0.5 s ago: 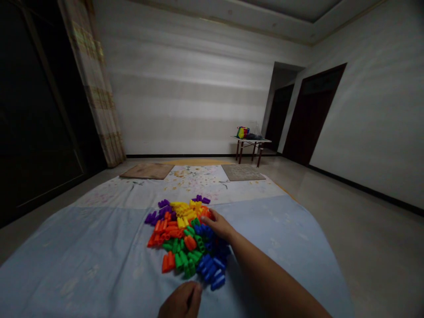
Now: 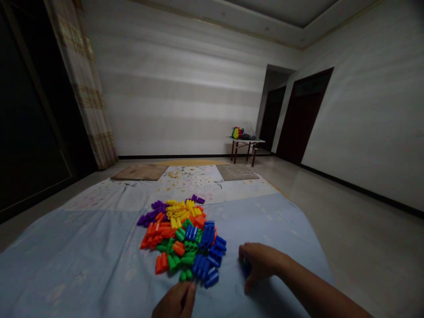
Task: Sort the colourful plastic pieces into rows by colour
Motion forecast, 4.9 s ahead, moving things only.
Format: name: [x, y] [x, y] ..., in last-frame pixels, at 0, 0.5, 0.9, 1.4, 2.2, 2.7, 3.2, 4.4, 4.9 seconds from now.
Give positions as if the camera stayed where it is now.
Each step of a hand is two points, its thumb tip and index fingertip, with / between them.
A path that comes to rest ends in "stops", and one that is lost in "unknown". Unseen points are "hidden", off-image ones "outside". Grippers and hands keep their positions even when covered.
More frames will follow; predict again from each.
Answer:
pile of colourful plastic pieces: [184, 240] [183, 241] [183, 242] [158, 250] [151, 251] [159, 258] [163, 258] [151, 257] [151, 260]
right hand: [247, 292]/[240, 262] [209, 231]/[211, 222] [192, 212]/[197, 208] [150, 244]/[148, 232] [153, 219]/[160, 213] [153, 244]/[149, 234] [213, 305]/[202, 244] [164, 229]/[169, 220] [180, 227]/[180, 223]

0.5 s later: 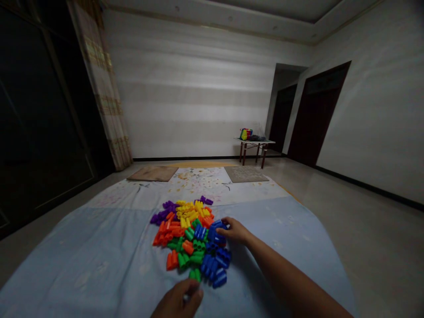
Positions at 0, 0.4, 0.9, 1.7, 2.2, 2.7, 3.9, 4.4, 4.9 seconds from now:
pile of colourful plastic pieces: [192, 240] [193, 241] [170, 247] [163, 248] [171, 255] [174, 254] [163, 253] stops
left hand: [196, 282]/[197, 287] [139, 256]/[141, 251] [131, 259]/[131, 249] [135, 268]/[136, 255] [129, 263]/[132, 251] [138, 257]/[138, 246] [149, 255]/[143, 246] [141, 257]/[137, 251] [139, 252]/[135, 245]
right hand: [218, 231]/[220, 223] [201, 212]/[205, 209] [162, 240]/[161, 230] [164, 218]/[171, 212] [165, 240]/[161, 231] [222, 304]/[210, 244] [175, 227]/[179, 219] [189, 226]/[189, 222] [215, 233]/[215, 228]

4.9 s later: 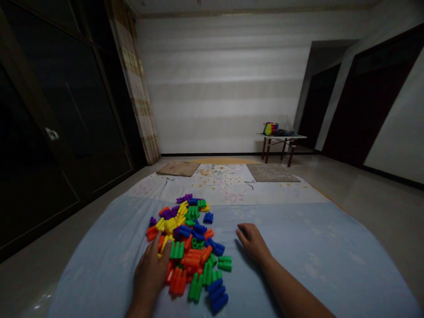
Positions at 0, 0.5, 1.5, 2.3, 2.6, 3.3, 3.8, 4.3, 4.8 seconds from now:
pile of colourful plastic pieces: [190, 246] [186, 244] [177, 240] [176, 243] [174, 249] [170, 245] stops
right hand: [238, 232]/[237, 227] [239, 232]/[236, 228] [239, 233]/[237, 228] [239, 232]/[236, 229] [239, 233]/[236, 230] [213, 234]/[216, 220] [210, 232]/[212, 222] [230, 235]/[225, 229] [268, 244]/[262, 237]

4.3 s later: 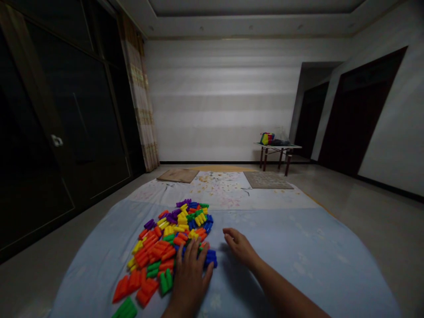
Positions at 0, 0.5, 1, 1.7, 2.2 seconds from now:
pile of colourful plastic pieces: [168, 247] [168, 245] [167, 240] [164, 243] [167, 238]
left hand: [210, 264]/[209, 244] [208, 270]/[213, 262] [222, 224]/[219, 215] [196, 216]/[195, 217] [205, 209]/[201, 208]
right hand: [226, 235]/[221, 231] [261, 245]/[256, 239] stops

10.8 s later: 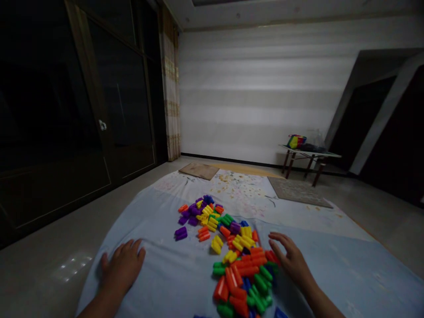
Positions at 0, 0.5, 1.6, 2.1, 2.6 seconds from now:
pile of colourful plastic pieces: [232, 254] [233, 237] [231, 246] [230, 252] [236, 251]
left hand: [140, 249]/[140, 241] [208, 196]/[202, 191] [238, 245]/[235, 234] [199, 218]/[195, 215] [225, 221]/[224, 216]
right hand: [272, 244]/[268, 239] [285, 241]/[281, 241] [278, 245]/[276, 243] stops

